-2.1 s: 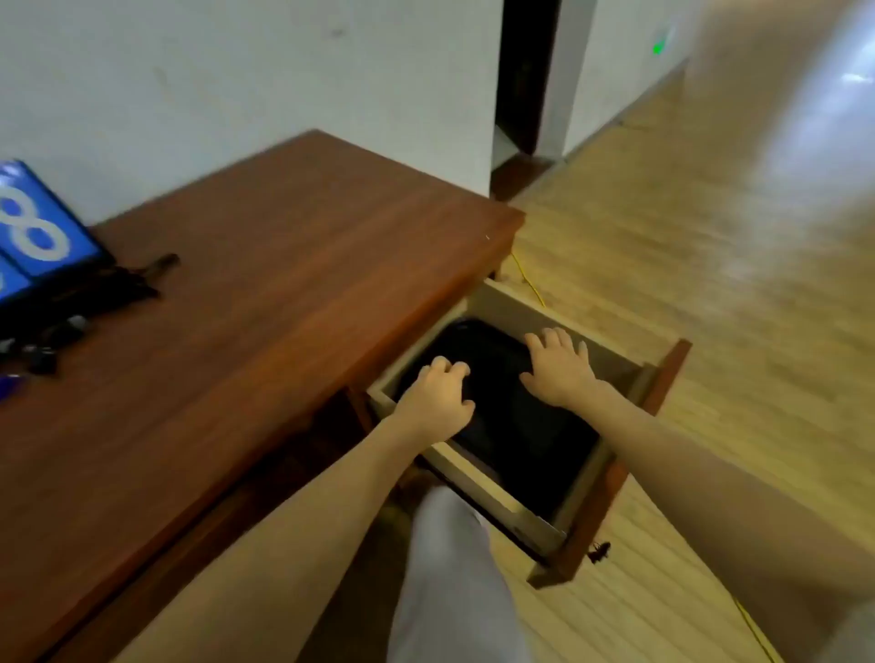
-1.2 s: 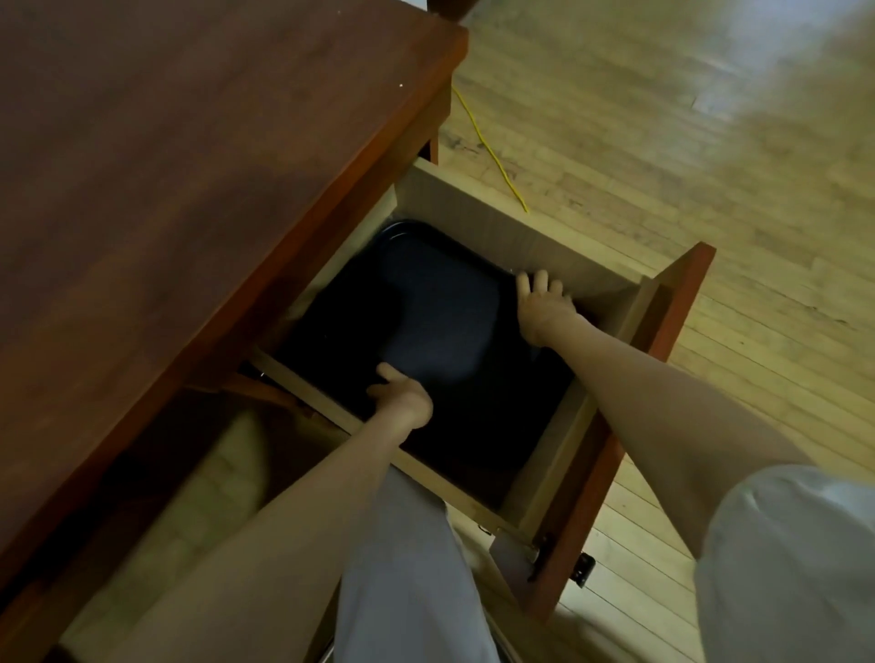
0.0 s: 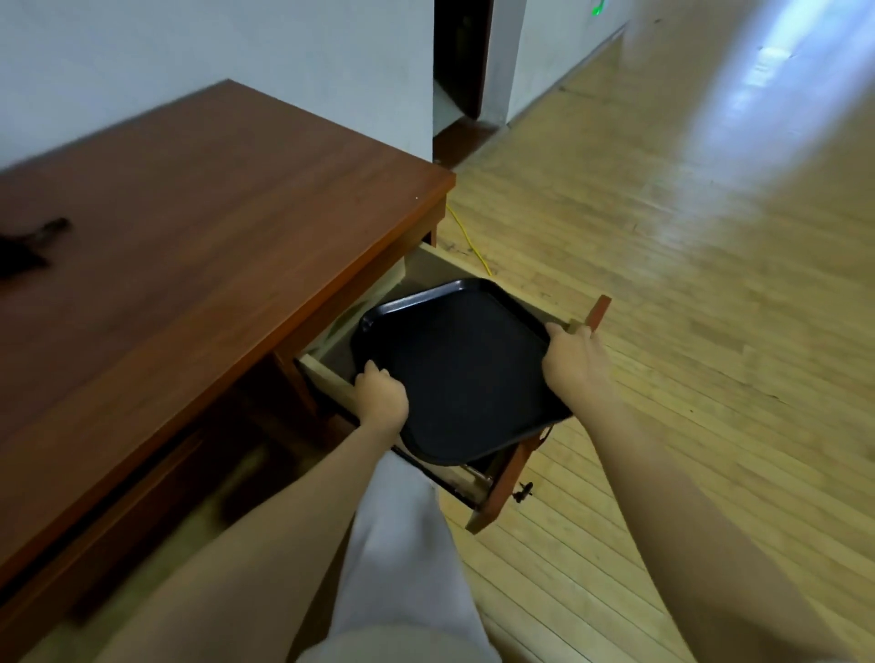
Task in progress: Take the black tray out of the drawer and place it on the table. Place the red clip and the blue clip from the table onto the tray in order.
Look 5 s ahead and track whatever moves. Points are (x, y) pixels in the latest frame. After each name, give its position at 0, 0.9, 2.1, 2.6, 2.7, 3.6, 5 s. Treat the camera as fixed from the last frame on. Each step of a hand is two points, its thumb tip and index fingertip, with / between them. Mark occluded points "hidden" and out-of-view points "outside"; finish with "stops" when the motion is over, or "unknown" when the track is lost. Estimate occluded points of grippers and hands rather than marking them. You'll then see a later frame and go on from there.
black tray: (462, 369) (287, 363) outside outside outside outside outside
left hand: (381, 376)/(372, 364) (177, 362)/(135, 325) outside outside outside outside outside
right hand: (564, 345)/(555, 327) (418, 354)/(426, 305) (37, 425)/(44, 398) (43, 417)/(41, 386) (38, 408)/(31, 381) outside outside

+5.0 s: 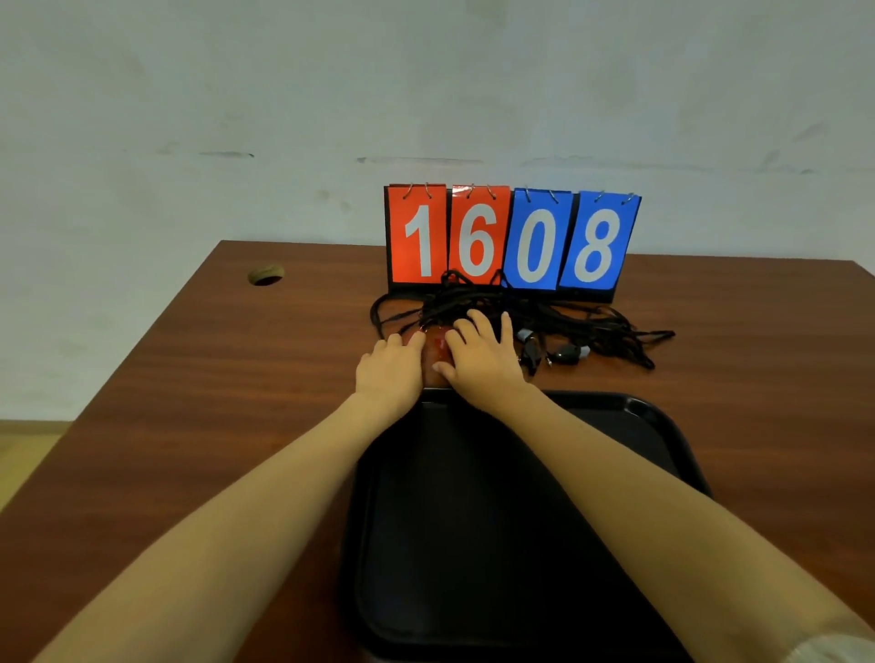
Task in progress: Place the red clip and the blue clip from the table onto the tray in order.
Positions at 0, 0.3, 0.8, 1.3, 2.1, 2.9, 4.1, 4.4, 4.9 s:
red whistle-shaped clip: hidden (409, 351) (395, 339) (425, 456) hidden hidden hidden hidden hidden
red whistle-shaped clip: (443, 343) (451, 341) (469, 337) (501, 427) (486, 445) (433, 423) (440, 425) stops
blue whistle-shaped clip: (501, 365) (501, 365) (501, 365) (501, 365) (501, 365) (501, 365) (502, 361) (492, 356) (516, 346)
left hand: (413, 360)/(416, 329) (401, 358)/(400, 329) (376, 347)/(378, 312) (430, 460)/(404, 428) (389, 445)/(411, 403) (398, 437)/(409, 398) (461, 369)/(472, 328) (468, 365)/(474, 336) (483, 357)/(483, 310)
right hand: (438, 361)/(449, 333) (430, 360)/(435, 329) (464, 345)/(466, 306) (488, 438)/(489, 390) (474, 455)/(472, 409) (422, 433)/(430, 401) (508, 361)/(513, 333) (490, 360)/(501, 338) (527, 346)/(521, 321)

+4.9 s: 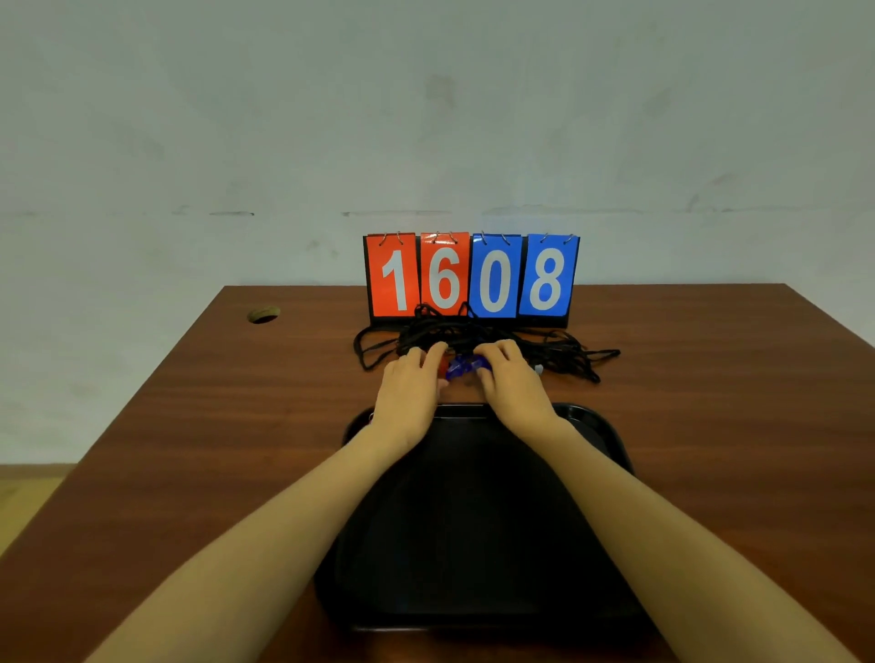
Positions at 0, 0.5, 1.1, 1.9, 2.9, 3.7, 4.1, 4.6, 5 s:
red whistle-shaped clip: (443, 368) (450, 434) (442, 434) (435, 438) hidden (435, 429) stops
blue whistle-shaped clip: (472, 365) (513, 426) (490, 436) (471, 429) (460, 429) stops
blue whistle-shaped clip: (457, 370) (457, 370) (457, 370) (457, 370) (457, 370) (455, 365) (454, 363) (437, 375) (437, 374)
left hand: (442, 375)/(442, 336) (457, 448)/(445, 408) (428, 499)/(438, 460) (432, 439)/(440, 409) (432, 424)/(442, 395) (453, 341)/(447, 335) (449, 364)/(444, 349) (430, 376)/(429, 358) (433, 376)/(426, 365)
right hand: (480, 365)/(476, 344) (488, 440)/(501, 410) (480, 446)/(477, 420) (466, 437)/(459, 407) (474, 410)/(483, 394) (489, 307)/(485, 300) (469, 351)/(478, 332) (476, 330)/(472, 327) (463, 342)/(463, 334)

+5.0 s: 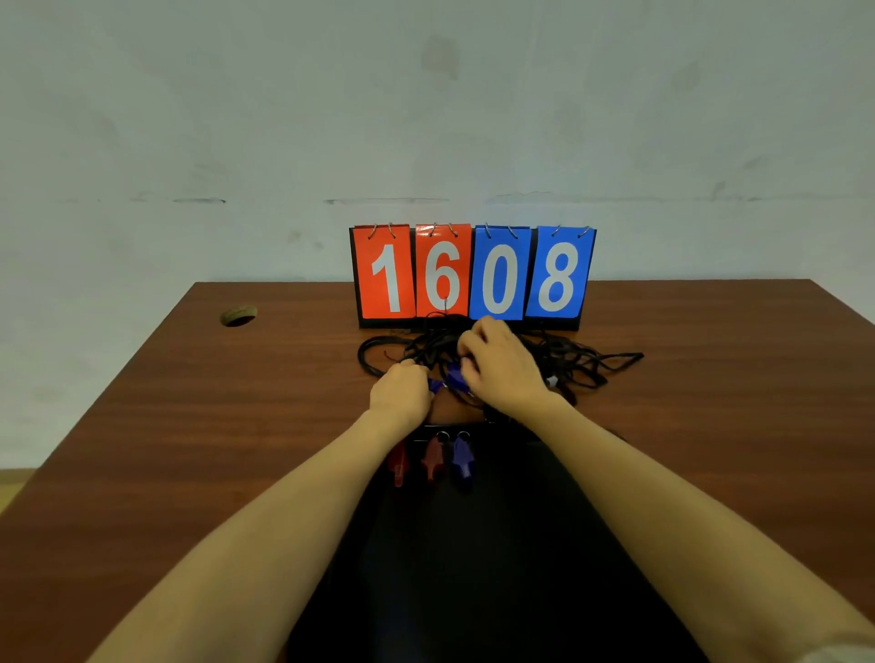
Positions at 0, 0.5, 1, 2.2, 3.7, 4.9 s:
blue whistle-shaped clip: (435, 385) (426, 384) (492, 441) (514, 538) (487, 456) (487, 456)
blue whistle-shaped clip: (455, 377) (451, 364) (533, 382) (585, 469) (530, 456) (519, 454)
left hand: (429, 389)/(422, 376) (433, 389)/(420, 368) (520, 455)/(497, 412) (533, 559)/(530, 497) (461, 474)/(467, 437) (483, 484)/(504, 443)
right hand: (465, 352)/(465, 342) (457, 366)/(458, 346) (519, 390)/(529, 353) (563, 479)/(565, 462) (521, 475)/(544, 458) (508, 486)/(539, 456)

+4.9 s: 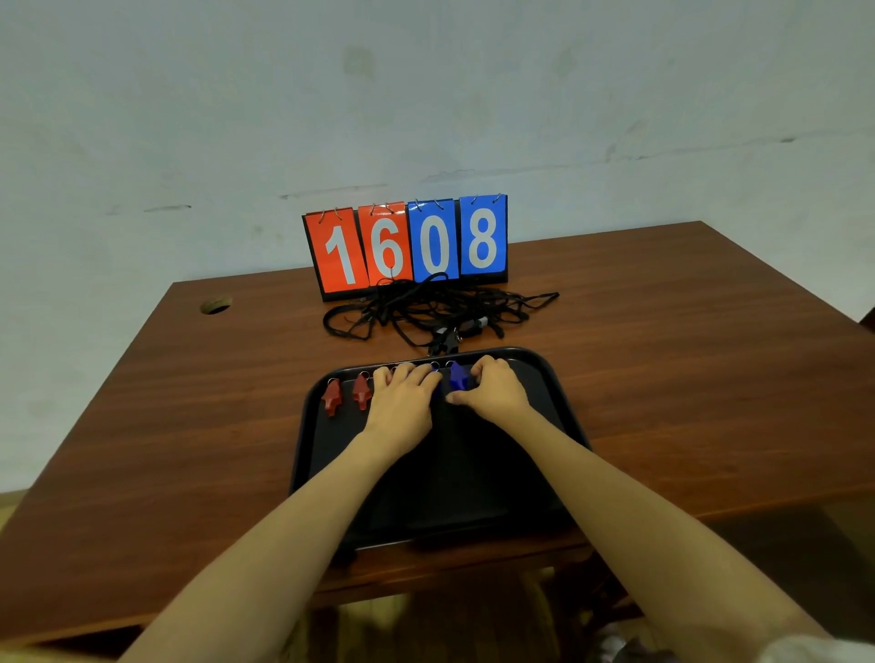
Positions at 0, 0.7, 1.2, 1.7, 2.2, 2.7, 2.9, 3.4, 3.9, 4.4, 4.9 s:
black whistle-shaped clip: (450, 342) (448, 338) (451, 339) (455, 342) (455, 341) (455, 340) (455, 341) (483, 320) (538, 350) (551, 367) (544, 368)
black clip with silver tip: (436, 343) (436, 343) (436, 343) (436, 343) (436, 343) (451, 329) (441, 337) (397, 338) (485, 369) (490, 419) (493, 411)
left hand: (425, 394)/(440, 365) (422, 346)/(428, 324) (439, 333)/(425, 317) (412, 308)/(402, 303) (411, 309)/(414, 294) (441, 324)/(456, 303) (437, 337)/(442, 315) (388, 348)/(391, 326) (476, 385)/(493, 364) (480, 405)/(513, 388) (498, 412)/(509, 385)
right hand: (447, 396)/(472, 374) (469, 345)/(443, 325) (467, 335)/(442, 325) (472, 341)/(446, 329) (464, 341)/(446, 328) (463, 342)/(447, 328) (464, 341)/(447, 328) (475, 321)/(482, 302) (526, 357)/(537, 347) (539, 371)/(541, 362) (534, 371)/(546, 360)

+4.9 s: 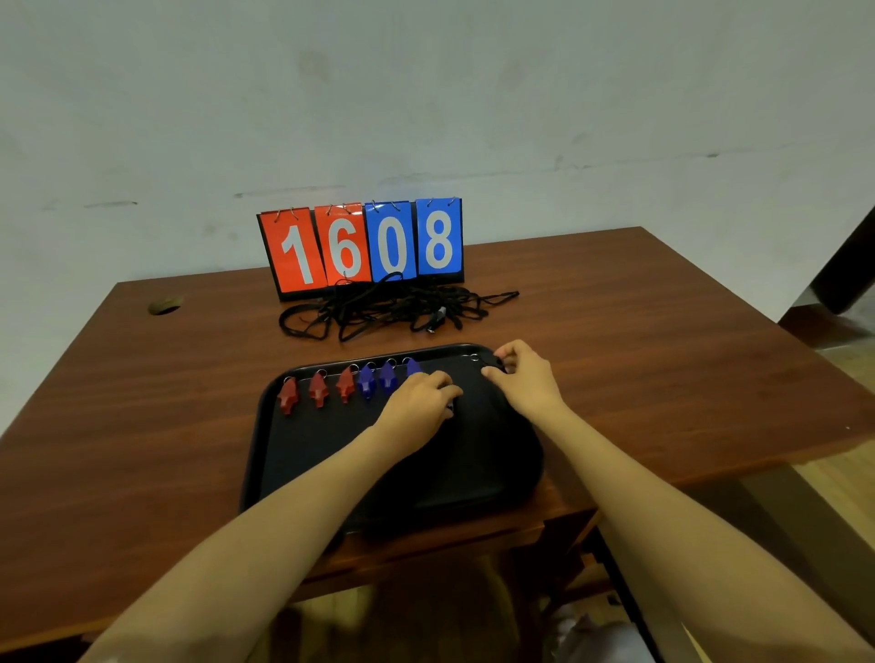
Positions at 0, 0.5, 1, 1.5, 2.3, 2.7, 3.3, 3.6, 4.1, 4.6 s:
black whistle-shaped clip: (495, 362) (481, 359) (450, 362) (455, 362) (458, 367) (458, 367) (458, 367) (458, 367) (458, 367) hidden
black clip with silver tip: (450, 406) (440, 380) (435, 376) (438, 375) (436, 372) (436, 372) (436, 372) (436, 372) hidden hidden
black clip with silver tip: (436, 319) (436, 319) (436, 319) (436, 319) (436, 319) (434, 318) (443, 319) (450, 323) (486, 376) (478, 373)
left hand: (451, 405)/(463, 379) (438, 376)/(445, 357) (436, 376)/(433, 357) (436, 377)/(434, 359) (419, 329)/(429, 317) (425, 333)/(423, 320) (428, 317)/(431, 308) (434, 319)/(445, 304) (442, 375)/(456, 347) (449, 382)/(459, 351)
right hand: (485, 365)/(496, 355) (472, 364)/(488, 360) (444, 363)/(465, 359) (451, 364)/(469, 357) (468, 320)/(456, 313) (446, 325)/(435, 304) (446, 326)/(446, 308) (462, 323)/(450, 311) (495, 358)/(494, 364) (472, 383)/(471, 367)

